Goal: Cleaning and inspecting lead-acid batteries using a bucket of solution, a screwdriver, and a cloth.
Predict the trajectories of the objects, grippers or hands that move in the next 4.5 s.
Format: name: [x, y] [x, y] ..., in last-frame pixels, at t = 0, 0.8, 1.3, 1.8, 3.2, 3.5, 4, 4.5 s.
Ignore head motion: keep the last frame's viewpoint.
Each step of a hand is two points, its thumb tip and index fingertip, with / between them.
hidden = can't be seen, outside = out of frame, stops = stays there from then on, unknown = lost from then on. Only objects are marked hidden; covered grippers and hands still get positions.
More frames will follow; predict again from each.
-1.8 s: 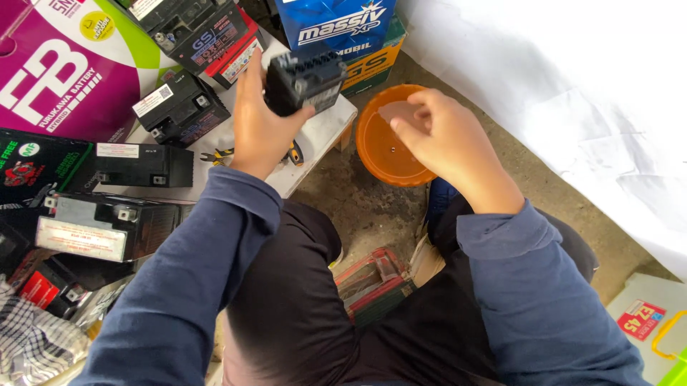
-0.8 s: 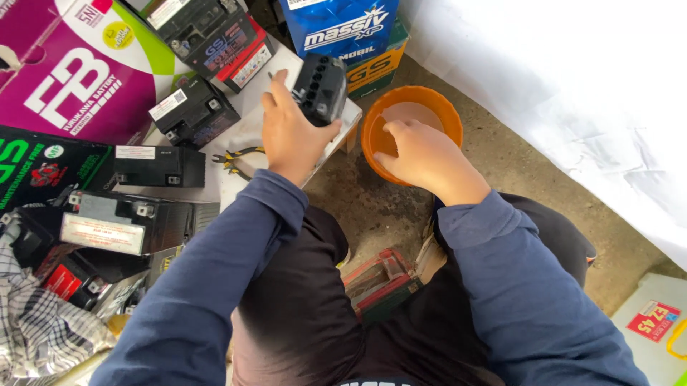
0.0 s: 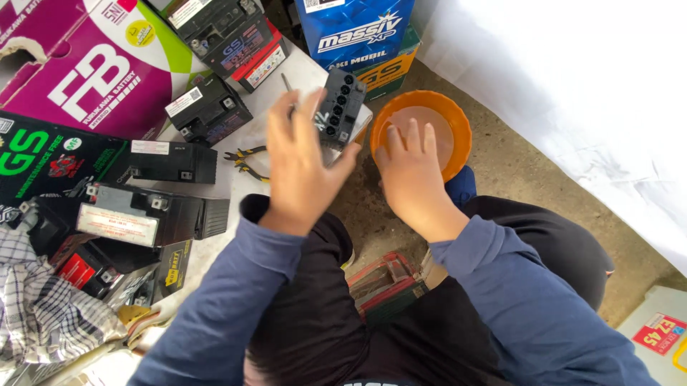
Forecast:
yellow and black pliers: [246, 161] [246, 161] [246, 161] [247, 157] [385, 122] [442, 131] [428, 133] [422, 138]
left hand: [356, 148]/[321, 87] [372, 174]/[394, 107] [284, 156]/[297, 128] [260, 182]/[268, 174] [377, 153]/[383, 122] [424, 135]/[431, 119] [410, 132]/[411, 121] [399, 138]/[399, 129]
right hand: [382, 182]/[383, 150] [375, 199]/[365, 175] [361, 197]/[358, 176] [323, 198]/[323, 197] [430, 142]/[426, 90] [467, 131]/[466, 114] [446, 138]/[444, 130] [436, 143]/[435, 134]

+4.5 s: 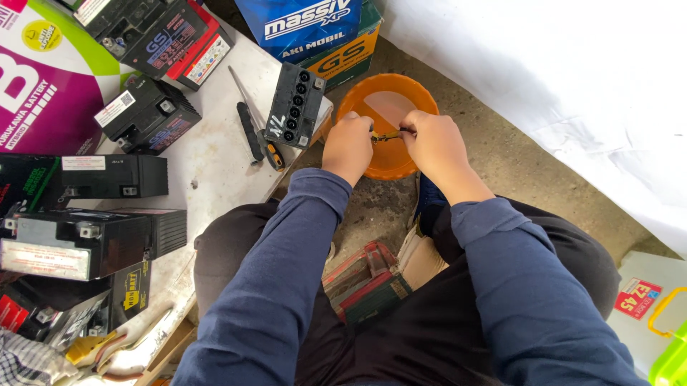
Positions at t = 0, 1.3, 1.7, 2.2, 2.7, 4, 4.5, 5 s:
yellow and black pliers: [385, 135] [385, 136] [386, 136] [385, 137] [385, 137] [388, 132] [365, 136] hidden
left hand: [367, 131]/[367, 121] [363, 135]/[367, 135] [363, 133]/[367, 133] [360, 135]/[365, 134] [361, 134]/[367, 131] [379, 120]/[381, 110] [368, 112]/[375, 96] [287, 141]/[288, 117]
right hand: [406, 134]/[405, 124] [403, 135]/[404, 128] [402, 136]/[404, 129] [403, 136]/[404, 128] [402, 138]/[404, 134] [405, 125]/[402, 113] [405, 122]/[397, 107] [325, 143]/[323, 119]

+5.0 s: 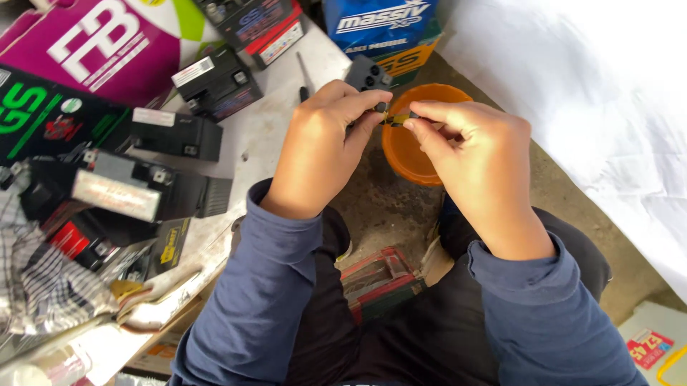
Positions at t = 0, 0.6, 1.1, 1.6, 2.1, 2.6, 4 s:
yellow and black pliers: [394, 117] [252, 145] [257, 142] [257, 137] [264, 147] [267, 151] [270, 114]
left hand: [376, 120]/[386, 97] [231, 136]/[235, 118] [241, 135]/[239, 123] [234, 126]/[232, 111] [240, 121]/[238, 112] [247, 127]/[248, 120] [269, 126]/[261, 121]
right hand: [413, 127]/[418, 104] [272, 135]/[260, 125] [275, 136]/[267, 127] [273, 135]/[268, 127] [269, 141]/[267, 130] [270, 143]/[266, 133] [346, 94]/[341, 69]

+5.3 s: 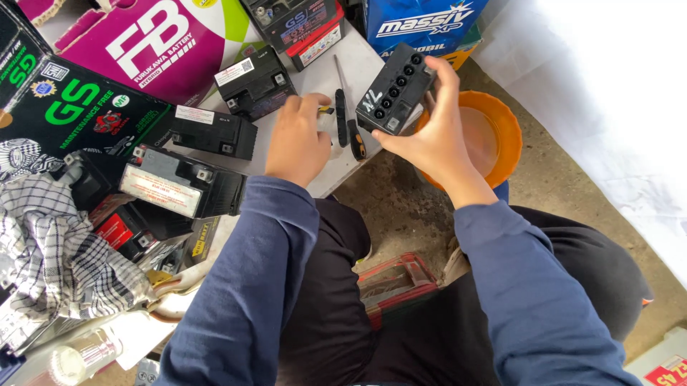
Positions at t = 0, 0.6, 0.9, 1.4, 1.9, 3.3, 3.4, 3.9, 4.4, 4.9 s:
black battery marked NZ with six open cells: [395, 90] [530, 131] [529, 113] [499, 131] [512, 125] [547, 129] [552, 130] [544, 129] [570, 144] [561, 139]
yellow and black pliers: [325, 109] [316, 132] stops
left hand: [315, 137]/[327, 103] [483, 84]/[522, 116] [529, 138]/[521, 59] [505, 135]/[475, 82] [508, 145]/[507, 93] [510, 85]/[508, 40] [519, 94]/[532, 64] [509, 81]/[530, 80] [532, 103]/[560, 93] [519, 99]/[544, 86]
right hand: [383, 135]/[425, 62] [482, 193]/[635, 92] [571, 173]/outside [619, 135]/outside [619, 130]/outside [522, 171]/[570, 112] [520, 172]/[570, 109] [516, 170]/[569, 109] outside outside/[679, 82]

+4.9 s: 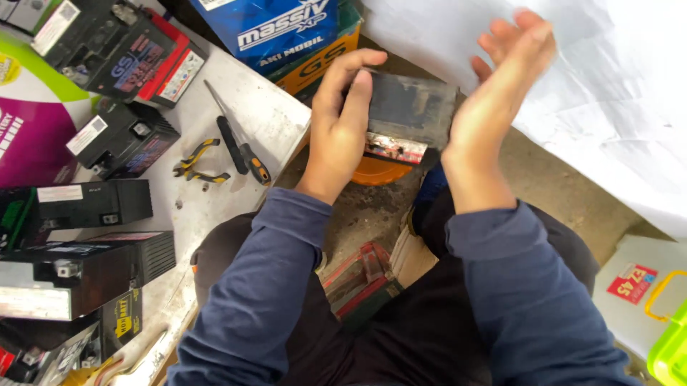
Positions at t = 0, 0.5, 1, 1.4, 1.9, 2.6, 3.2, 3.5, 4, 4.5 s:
black battery marked NZ with six open cells: [406, 118] [404, 124] [398, 111] [406, 120] [387, 101] [389, 120] [390, 111] [397, 102] [418, 119] [392, 104]
left hand: [363, 81]/[383, 61] [363, 88]/[376, 67] [352, 74]/[363, 49] [366, 81]/[375, 56] [337, 62]/[345, 33] [334, 43]/[308, 5] [335, 64]/[329, 18] [341, 135]/[363, 60] [409, 154]/[401, 102] [390, 136]/[369, 94]
right hand: [543, 46]/[517, 16] [624, 44]/outside [649, 44]/outside [583, 46]/[524, 8] [388, 148]/[410, 61] [384, 131]/[413, 110] [383, 134]/[414, 89] [392, 128]/[419, 73] [419, 162]/[420, 81] [486, 66]/outside

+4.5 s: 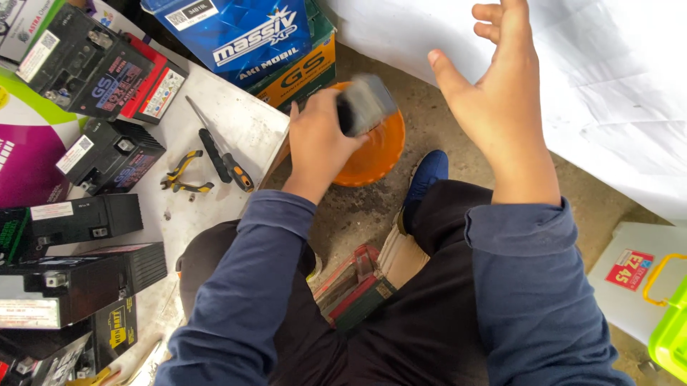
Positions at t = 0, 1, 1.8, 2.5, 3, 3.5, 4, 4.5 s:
black battery marked NZ with six open cells: [363, 105] [352, 97] [354, 106] [319, 73] [316, 93] [361, 96] [348, 131] [335, 118]
left hand: [365, 136]/[339, 96] [355, 127]/[327, 88] [341, 133]/[336, 86] [276, 93]/[315, 63] [261, 107]/[310, 71] [356, 149]/[329, 80] [338, 167]/[337, 105] [268, 102]/[248, 45]
right hand: [438, 59]/outside [442, 50]/outside [440, 54]/outside [504, 2]/outside [485, 7]/outside [377, 139]/[401, 15] [347, 175]/[352, 104] [325, 142]/[352, 99]

